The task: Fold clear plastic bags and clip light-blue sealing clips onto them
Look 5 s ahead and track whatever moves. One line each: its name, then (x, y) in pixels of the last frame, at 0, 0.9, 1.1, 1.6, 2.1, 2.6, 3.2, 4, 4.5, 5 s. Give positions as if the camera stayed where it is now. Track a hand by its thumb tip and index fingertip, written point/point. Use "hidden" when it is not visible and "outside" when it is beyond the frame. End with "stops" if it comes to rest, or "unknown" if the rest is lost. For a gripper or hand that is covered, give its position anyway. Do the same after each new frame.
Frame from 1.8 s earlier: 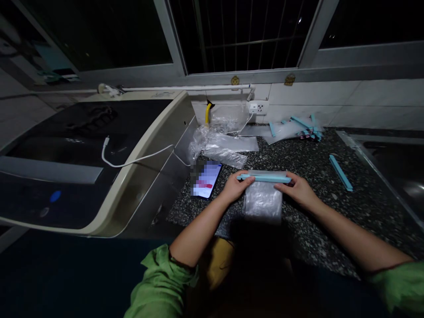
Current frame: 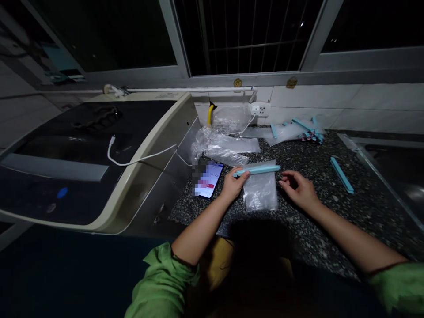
folded clear plastic bag with light-blue clip: (260, 185) (260, 195) (264, 188) (276, 149) (281, 132) (285, 131) (279, 131) stops
clear plastic bag: (237, 145) (237, 145) (237, 145) (237, 145) (237, 145) (237, 145) (237, 145) (243, 140) (275, 142) (287, 160)
left hand: (250, 171)/(246, 172) (255, 177)/(251, 177) (262, 181)/(259, 181) (261, 152)/(259, 149) (277, 147)/(265, 136) (279, 149)/(272, 136) (262, 157)/(253, 147) (259, 160)/(252, 150) (257, 162)/(252, 154) (267, 166)/(269, 155)
right hand: (280, 181)/(280, 175) (278, 184)/(277, 180) (281, 179)/(281, 176) (291, 151)/(292, 148) (293, 137)/(296, 136) (297, 132)/(303, 130) (259, 144)/(260, 147) (267, 141)/(267, 143) (302, 146)/(302, 148) (309, 163)/(311, 166)

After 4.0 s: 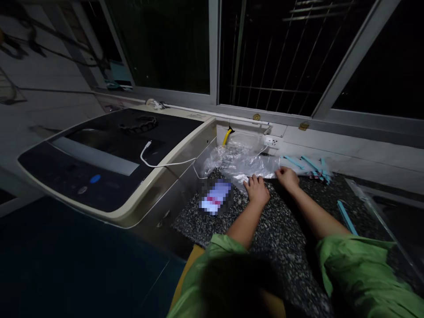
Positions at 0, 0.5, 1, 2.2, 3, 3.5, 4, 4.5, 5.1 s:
clear plastic bag: (254, 166) (284, 174) (294, 193) (302, 193) (305, 202) (301, 210) (279, 221) (285, 216) (285, 217)
left hand: (266, 188)/(261, 176) (264, 189)/(260, 180) (274, 195)/(276, 185) (277, 195)/(275, 192) (266, 179)/(269, 177) (272, 182)/(266, 183) (255, 186)/(250, 185) (260, 186)/(255, 178) (256, 183)/(252, 184)
right hand: (276, 171)/(276, 173) (310, 183)/(309, 185) (315, 201)/(317, 204) (318, 193)/(316, 195) (313, 184)/(320, 193) (312, 188)/(320, 198) (290, 201)/(297, 205) (299, 197)/(301, 201) (299, 199)/(301, 202)

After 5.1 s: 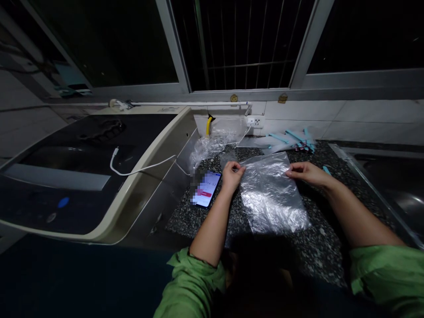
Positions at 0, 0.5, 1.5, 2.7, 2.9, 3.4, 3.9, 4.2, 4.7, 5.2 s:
clear plastic bag: (272, 195) (270, 196) (278, 219) (265, 214) (268, 215) (261, 215) (261, 214) (264, 210) (269, 204) (271, 194)
left hand: (244, 167)/(240, 169) (243, 162)/(240, 163) (258, 177)/(253, 178) (256, 175)/(250, 179) (256, 174)/(252, 177) (253, 175)/(250, 177) (250, 174)/(246, 177) (249, 172)/(248, 175) (247, 170)/(247, 172) (244, 167)/(244, 170)
right hand: (285, 174)/(289, 176) (285, 177)/(288, 180) (266, 182)/(266, 180) (277, 181)/(282, 184) (277, 181)/(282, 183) (273, 183)/(276, 185) (286, 183)/(292, 187) (284, 173)/(286, 175) (280, 174)/(284, 180) (282, 173)/(286, 181)

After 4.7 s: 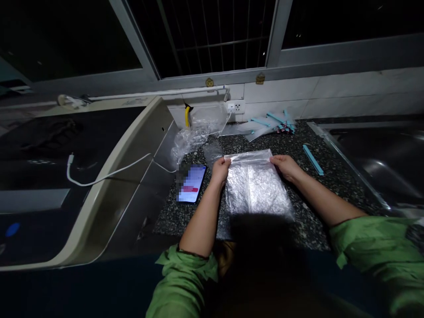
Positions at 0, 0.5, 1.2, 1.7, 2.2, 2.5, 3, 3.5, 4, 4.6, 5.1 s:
clear plastic bag: (256, 189) (257, 179) (270, 208) (261, 205) (257, 188) (256, 187) (263, 189) (265, 181) (260, 180) (258, 175) (258, 164)
left hand: (232, 159)/(232, 161) (228, 156)/(229, 159) (242, 159)/(243, 171) (239, 165)/(235, 169) (231, 158)/(226, 163) (230, 157)/(227, 162) (238, 158)/(235, 163) (241, 170)/(239, 172) (235, 170)/(237, 169) (234, 167)/(235, 165) (232, 166)/(231, 157)
right hand: (264, 159)/(268, 164) (265, 157)/(270, 164) (257, 175)/(261, 180) (257, 176)/(266, 181) (279, 172)/(284, 174) (280, 173)/(285, 174) (269, 171)/(272, 173) (278, 163)/(277, 164) (281, 166)/(277, 167) (278, 174)/(274, 167) (270, 177)/(268, 178)

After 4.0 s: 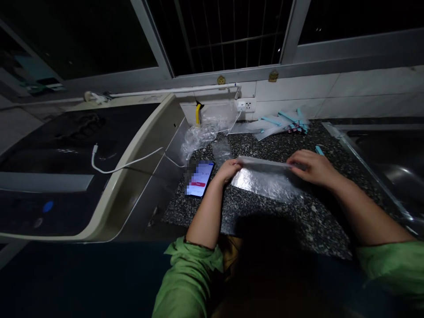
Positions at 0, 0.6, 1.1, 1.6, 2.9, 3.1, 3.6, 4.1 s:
clear plastic bag: (268, 179) (265, 174) (266, 163) (266, 174) (265, 187) stops
left hand: (242, 168)/(245, 167) (242, 164)/(242, 163) (239, 164)/(239, 155) (246, 174)/(245, 179) (233, 193)/(231, 186) (232, 192)/(231, 187) (220, 178)/(215, 169) (239, 197)/(238, 194)
right hand: (290, 166)/(286, 167) (287, 174)/(283, 167) (278, 177)/(276, 178) (287, 186)/(284, 177) (287, 185)/(298, 189) (287, 175)/(289, 171) (255, 191)/(247, 185) (247, 180)/(244, 173)

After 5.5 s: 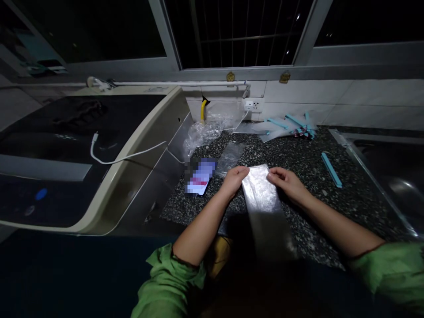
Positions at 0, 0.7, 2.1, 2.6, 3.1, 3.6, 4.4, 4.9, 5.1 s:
clear plastic bag: (266, 210) (261, 213) (270, 196) (265, 196) (271, 207) (263, 203) (255, 221) (259, 211) (268, 204)
left hand: (252, 169)/(251, 173) (265, 181)/(261, 188) (269, 200)/(263, 200) (265, 201)/(262, 197) (267, 183)/(270, 185) (268, 193)/(263, 192) (268, 182)/(263, 189) (270, 187)/(263, 199) (271, 192)/(263, 203)
right hand: (265, 177)/(267, 178) (269, 174)/(270, 175) (286, 160)/(288, 162) (294, 164)/(294, 163) (285, 168)/(292, 168) (289, 159)/(281, 164) (265, 181)/(267, 182) (275, 172)/(276, 174) (281, 166)/(283, 168)

